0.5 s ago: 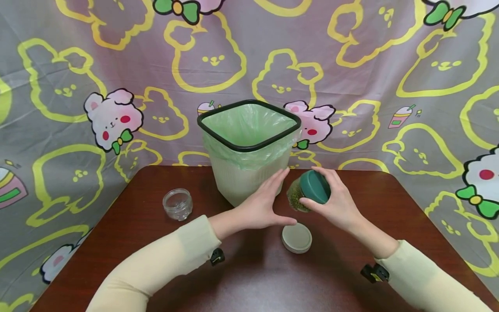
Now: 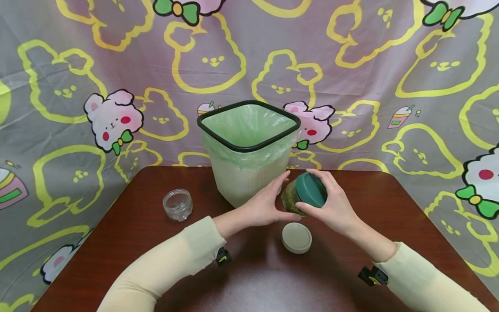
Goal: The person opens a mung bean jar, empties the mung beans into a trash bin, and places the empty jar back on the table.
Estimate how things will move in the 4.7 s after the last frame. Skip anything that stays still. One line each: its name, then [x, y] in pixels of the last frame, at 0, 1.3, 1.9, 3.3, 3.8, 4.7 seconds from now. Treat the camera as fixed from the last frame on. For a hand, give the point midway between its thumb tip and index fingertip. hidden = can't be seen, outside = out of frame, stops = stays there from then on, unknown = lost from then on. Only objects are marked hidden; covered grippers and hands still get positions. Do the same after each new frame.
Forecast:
clear mung bean jar: [295, 198] [287, 204] [287, 205] [285, 208] stops
dark green jar lid: [311, 190] [300, 195] [298, 195] [295, 197] [296, 199] [294, 195]
left hand: [295, 193] [294, 206] [293, 206] [290, 211] [291, 214] [289, 210]
right hand: [303, 188] [294, 192] [295, 195] [292, 194] [291, 197] [293, 192]

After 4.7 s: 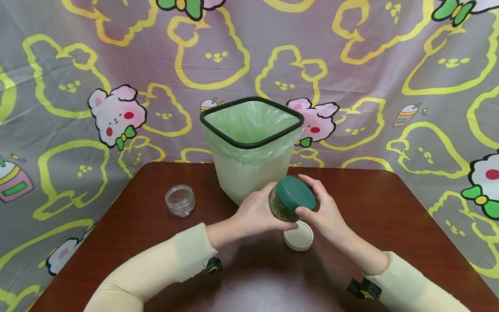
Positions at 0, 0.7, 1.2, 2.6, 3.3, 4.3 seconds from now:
right hand: [295, 191] [295, 196] [295, 193] [292, 194] [288, 201] [291, 196]

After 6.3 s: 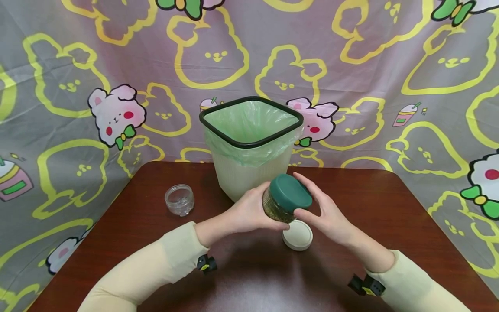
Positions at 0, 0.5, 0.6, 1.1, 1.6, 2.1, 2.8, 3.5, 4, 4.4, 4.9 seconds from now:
dark green jar lid: [291, 192] [290, 195] [291, 194] [288, 191] [289, 194] [289, 193] [290, 194] [312, 183] [318, 201] [321, 211] [320, 213]
left hand: [286, 209] [285, 209] [285, 209] [283, 207] [284, 207] [283, 207] [283, 210] [280, 213] stops
right hand: [294, 192] [294, 193] [294, 194] [294, 193] [289, 194] [291, 190] [294, 192] [314, 180] [317, 200] [319, 211] [318, 212]

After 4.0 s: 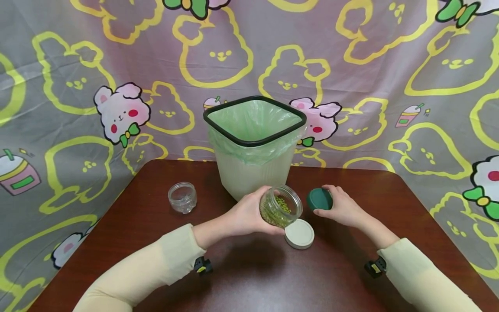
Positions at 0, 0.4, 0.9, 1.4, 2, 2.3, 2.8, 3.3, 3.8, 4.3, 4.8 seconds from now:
clear mung bean jar: [281, 206] [280, 207] [278, 206] [262, 202] [240, 181] [234, 172] [223, 148] [225, 112] [227, 82] [226, 58] [233, 66]
dark green jar lid: [320, 200] [323, 210] [322, 212] [323, 213] [323, 213] [323, 213] hidden hidden hidden hidden hidden
left hand: [282, 213] [282, 214] [279, 213] [265, 207] [245, 187] [239, 178] [228, 154] [231, 120] [232, 86] [231, 67] [234, 73]
right hand: [319, 199] [321, 210] [320, 212] [307, 166] [269, 128] [268, 133] [276, 132] stops

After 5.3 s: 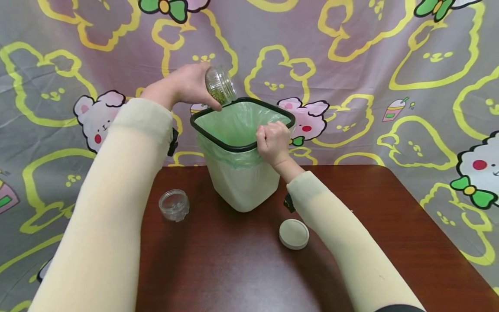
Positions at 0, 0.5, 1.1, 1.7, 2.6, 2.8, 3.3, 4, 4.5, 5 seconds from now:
clear mung bean jar: [220, 85] [217, 83] [214, 85] [211, 85] [211, 81] [212, 84] stops
left hand: [218, 86] [213, 85] [210, 84] [207, 87] stops

